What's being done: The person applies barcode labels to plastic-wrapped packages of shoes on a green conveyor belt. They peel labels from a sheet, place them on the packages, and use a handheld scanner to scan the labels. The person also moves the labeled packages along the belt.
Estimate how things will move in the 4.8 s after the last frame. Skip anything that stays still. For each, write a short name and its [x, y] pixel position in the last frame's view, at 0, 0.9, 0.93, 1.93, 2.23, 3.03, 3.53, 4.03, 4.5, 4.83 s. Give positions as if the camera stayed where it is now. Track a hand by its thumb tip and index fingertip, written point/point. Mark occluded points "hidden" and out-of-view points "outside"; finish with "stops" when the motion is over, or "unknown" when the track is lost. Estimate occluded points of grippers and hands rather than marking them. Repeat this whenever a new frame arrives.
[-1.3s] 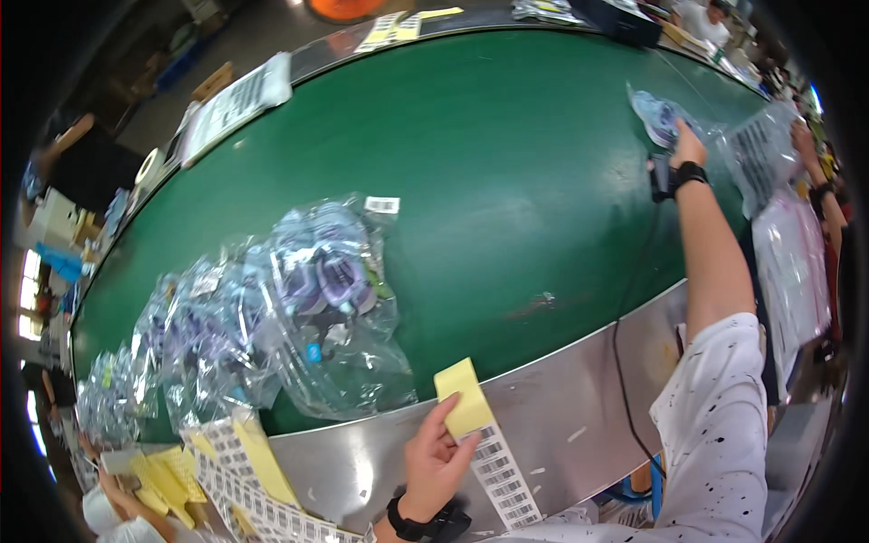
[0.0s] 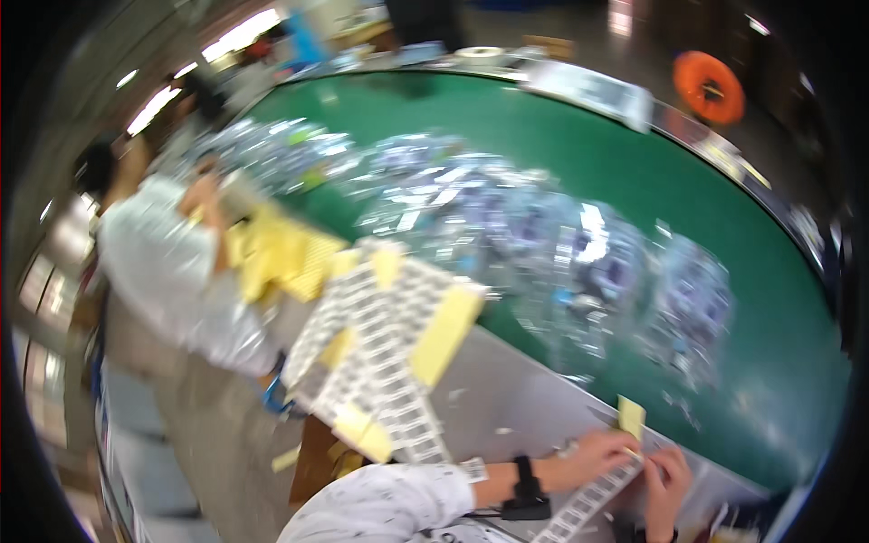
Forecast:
bagged pair of blue-purple shoes: [687, 304] [687, 304] [687, 304] [687, 304] [687, 304] [634, 267] [589, 260] stops
barcode label strip with yellow backing: [607, 483] [640, 442] [642, 442] [597, 454] [597, 453] [599, 453] [636, 461] [645, 440] [629, 472] [630, 475]
single white barcode label: hidden [758, 345] [758, 345] [716, 254] [693, 253] hidden hidden hidden hidden hidden
left hand: [628, 460]/[633, 450] [630, 450]/[639, 422] [632, 450]/[641, 423] [600, 449]/[611, 417] [599, 450]/[609, 419] [606, 455]/[616, 418] [628, 462]/[636, 438] [637, 460]/[646, 451] [629, 466]/[638, 462] [624, 470]/[639, 465]
right hand: [648, 465]/[649, 459] [738, 388]/[740, 377] [738, 378]/[744, 363] [723, 260]/[723, 259] [702, 254]/[701, 256] [681, 261]/[701, 262] [649, 465]/[645, 464] [648, 470]/[646, 468] [649, 469]/[648, 460] [648, 475]/[645, 467]

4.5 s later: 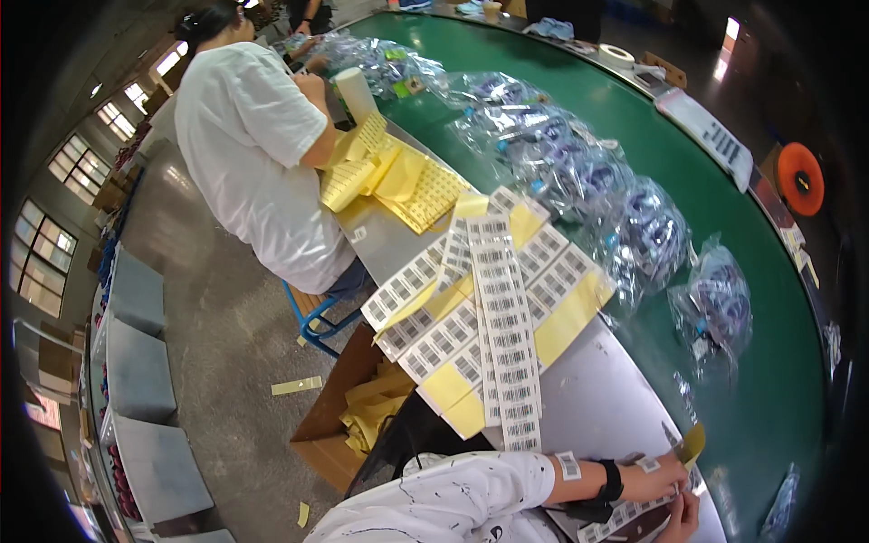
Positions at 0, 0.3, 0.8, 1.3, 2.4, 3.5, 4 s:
barcode label strip with yellow backing: [659, 497] [658, 500] [647, 505] [655, 489] [624, 444] stops
bunch of barcode label strips: [411, 280] [411, 280] [411, 280] [411, 280] [449, 253] [452, 238] [401, 219]
left hand: [667, 491]/[674, 489] [664, 492]/[676, 492] [658, 498]/[665, 499] [671, 466]/[683, 460] [445, 267]/[435, 255] [440, 267]/[433, 251] [421, 197]/[430, 182]
right hand: [681, 498]/[680, 491] [675, 503]/[674, 496] [671, 504]/[670, 497] [659, 501]/[666, 487] [621, 456]/[624, 447] [626, 457]/[626, 452] [638, 466]/[639, 461]

